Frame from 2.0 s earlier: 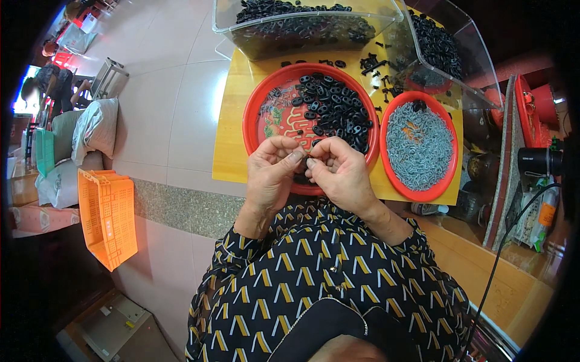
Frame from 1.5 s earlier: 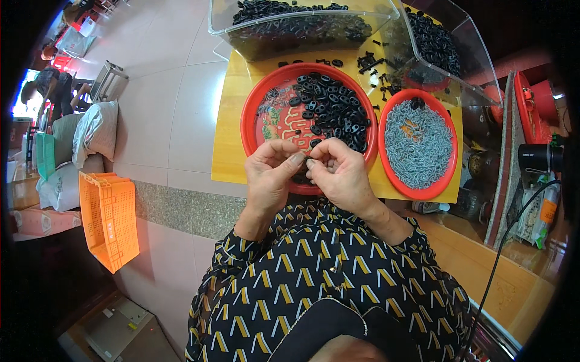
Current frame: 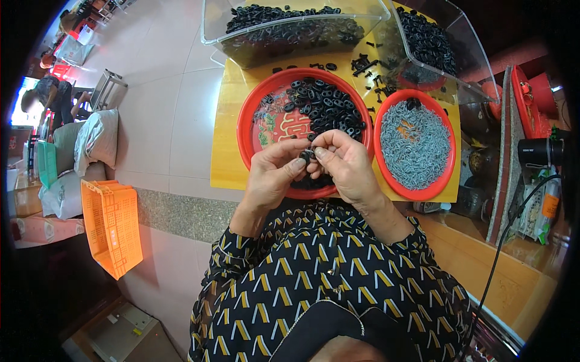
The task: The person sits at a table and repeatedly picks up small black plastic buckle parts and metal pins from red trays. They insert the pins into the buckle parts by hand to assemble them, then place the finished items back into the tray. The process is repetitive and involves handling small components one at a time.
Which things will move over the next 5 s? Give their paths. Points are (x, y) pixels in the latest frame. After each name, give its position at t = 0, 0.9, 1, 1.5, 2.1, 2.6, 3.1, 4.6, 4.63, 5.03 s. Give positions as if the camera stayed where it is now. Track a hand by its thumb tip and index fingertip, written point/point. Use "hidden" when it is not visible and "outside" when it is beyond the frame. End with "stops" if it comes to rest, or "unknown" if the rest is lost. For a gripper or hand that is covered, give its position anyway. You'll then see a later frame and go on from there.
black oval plastic buckle shell: (304, 157) (295, 165) (296, 164) (295, 164) (299, 167) (300, 167) (302, 170) (299, 163) stops
left hand: (303, 159)/(308, 144) (299, 171)/(299, 151) (298, 173)/(298, 154) (297, 173)/(293, 152) (303, 179)/(299, 158) (302, 177)/(300, 156) (303, 176)/(303, 160) (302, 173)/(297, 154) stops
right hand: (318, 150)/(313, 146) (311, 145)/(307, 141) (315, 148)/(310, 143) (313, 164)/(311, 159) (311, 169)/(311, 165) (309, 166)/(307, 161) (310, 169)/(309, 163) (307, 165)/(306, 160) (306, 165)/(306, 160) (311, 158)/(305, 154)

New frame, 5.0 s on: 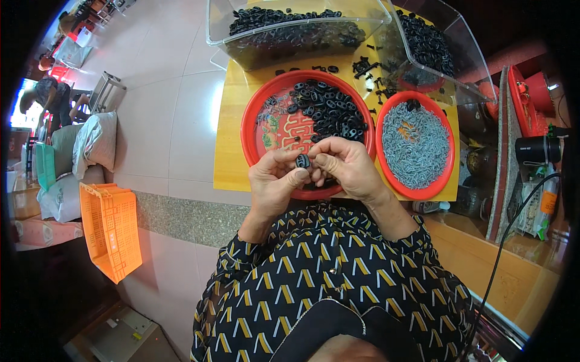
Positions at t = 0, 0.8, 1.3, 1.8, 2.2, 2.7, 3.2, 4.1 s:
left hand: (304, 172)/(298, 153) (304, 171)/(303, 153) (305, 170)/(304, 153) (301, 165)/(298, 148) (301, 163)/(295, 147) (305, 165)/(300, 149) (292, 161)/(290, 153) (282, 117)/(286, 106)
right hand: (316, 158)/(310, 154) (318, 164)/(312, 153) (318, 165)/(315, 154) (319, 155)/(316, 152) (312, 162)/(308, 155) (311, 157)/(310, 156) (355, 99)/(351, 94) (321, 107)/(319, 105)

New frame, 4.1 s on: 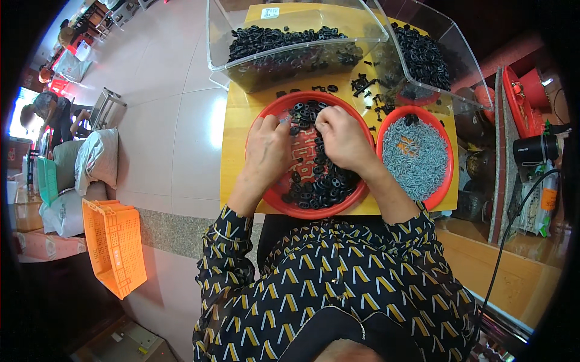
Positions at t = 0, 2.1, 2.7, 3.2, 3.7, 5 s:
small black plastic buckle insert: hidden (327, 173) (319, 169) (311, 164) (302, 160) (317, 179)
small metal pin: hidden (291, 150) (298, 166) (291, 159) (295, 161) hidden
left hand: (284, 139)/(287, 128) (289, 151)/(289, 146) (296, 171)/(296, 167) (287, 156)/(290, 164) (286, 161)/(288, 162) (312, 180)/(312, 185)
right hand: (321, 129)/(320, 127) (330, 175)/(324, 170) (303, 168)/(299, 171) (295, 164)/(295, 167) (306, 159)/(302, 157) (319, 183)/(318, 179)

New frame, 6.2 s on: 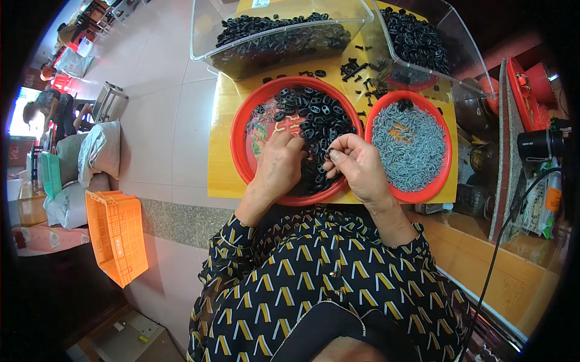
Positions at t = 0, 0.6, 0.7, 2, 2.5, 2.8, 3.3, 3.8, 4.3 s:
black oval plastic buckle shell: hidden (305, 160) (302, 160) (287, 164) (291, 165) (294, 166) stops
small black plastic buckle insert: (329, 153) (313, 156) (309, 158) (302, 161) (303, 162) (301, 163) (298, 164) hidden hidden
left hand: (300, 154)/(300, 146) (301, 164)/(301, 157) (298, 166)/(299, 156) (284, 170)/(286, 153) (288, 171)/(289, 154) (292, 172)/(293, 156) (291, 173)/(293, 158) (293, 175)/(297, 163) (296, 170)/(298, 158)
right hand: (333, 151)/(330, 150) (317, 154)/(314, 153) (316, 156)/(312, 155) (304, 163)/(304, 161) (305, 163)/(305, 161) (303, 166)/(304, 163) (301, 166)/(300, 163) (304, 169)/(301, 166) (300, 165)/(301, 163)

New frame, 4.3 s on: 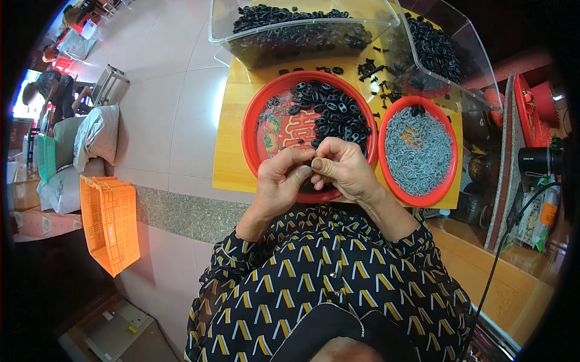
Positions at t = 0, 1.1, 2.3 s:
left hand: (309, 167)/(312, 154) (282, 167)/(280, 152) (284, 150)/(284, 145)
right hand: (315, 162)/(315, 160) (432, 41)/(417, 41) (344, 153)/(339, 146)

